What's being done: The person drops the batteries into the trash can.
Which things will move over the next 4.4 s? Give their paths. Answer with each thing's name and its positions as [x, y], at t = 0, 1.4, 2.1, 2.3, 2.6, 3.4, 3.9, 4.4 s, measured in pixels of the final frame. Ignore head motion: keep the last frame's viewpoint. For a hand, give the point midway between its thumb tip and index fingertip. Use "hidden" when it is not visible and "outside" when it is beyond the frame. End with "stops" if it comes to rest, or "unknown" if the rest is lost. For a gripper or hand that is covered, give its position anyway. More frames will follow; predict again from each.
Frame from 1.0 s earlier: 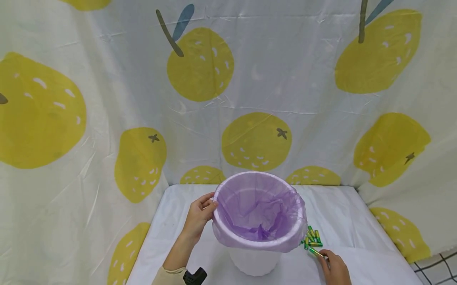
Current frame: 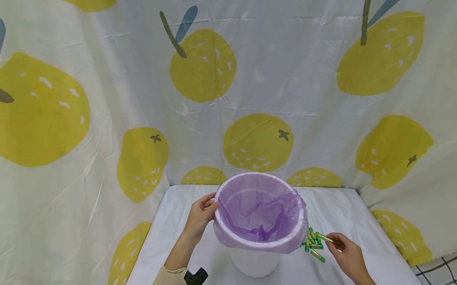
green and gold battery: [325, 237] [319, 194] [294, 181] [286, 178] [275, 173] [252, 234] stops
right hand: [332, 240] [327, 198] [304, 183] [293, 180] [282, 173] [283, 177] [297, 182] [306, 185]

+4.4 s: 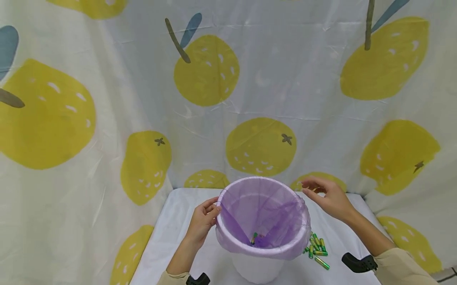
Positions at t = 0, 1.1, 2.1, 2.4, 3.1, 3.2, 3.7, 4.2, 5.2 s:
green and gold battery: [322, 262] [322, 262] [322, 262] [322, 262] [324, 264] [325, 264] [332, 258] [333, 250] [333, 230]
right hand: [308, 190] [321, 209] [327, 239] [328, 248] unknown

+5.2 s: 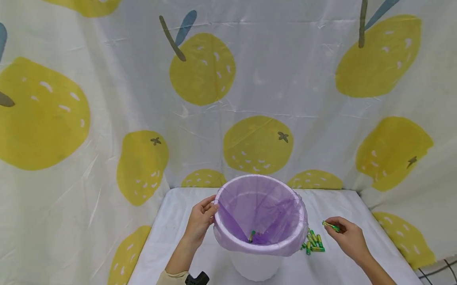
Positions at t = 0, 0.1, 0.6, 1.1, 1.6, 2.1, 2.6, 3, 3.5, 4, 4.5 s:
green and gold battery: [331, 226] [332, 225] [328, 212] [318, 196] [299, 188] [282, 187] [250, 238] stops
right hand: [331, 225] [331, 224] [328, 211] [318, 197] [300, 190] [282, 188] [269, 185] [271, 187] [279, 188] [291, 190] [301, 191]

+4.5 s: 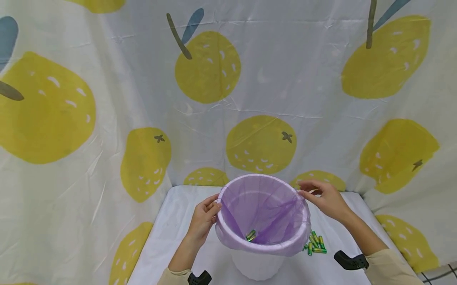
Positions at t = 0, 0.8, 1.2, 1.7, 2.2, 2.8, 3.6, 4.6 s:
green and gold battery: [320, 251] [320, 251] [320, 251] [320, 251] [320, 251] [320, 250] [320, 252] [326, 244]
right hand: [305, 191] [315, 200] [316, 206] [317, 215] [321, 231] [328, 250] [327, 254] [333, 245]

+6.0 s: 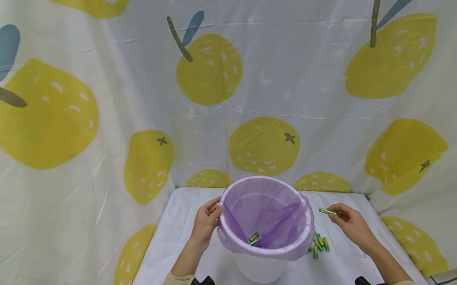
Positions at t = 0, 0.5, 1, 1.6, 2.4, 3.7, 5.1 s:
green and gold battery: [328, 211] [323, 202] [307, 200] [284, 198] [276, 247] stops
right hand: [334, 214] [329, 205] [313, 203] [290, 200] [289, 197] [317, 205] [326, 238]

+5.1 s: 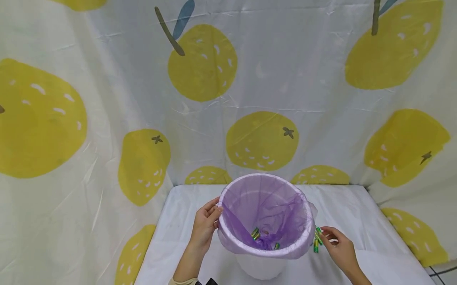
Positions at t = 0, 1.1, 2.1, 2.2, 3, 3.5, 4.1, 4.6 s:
green and gold battery: [316, 246] [316, 245] [320, 244] [321, 244] [325, 242] [324, 234] [326, 221] [330, 206]
right hand: [327, 233] [324, 250] [332, 246] [333, 246] [337, 244] [335, 234] [338, 220] [342, 207]

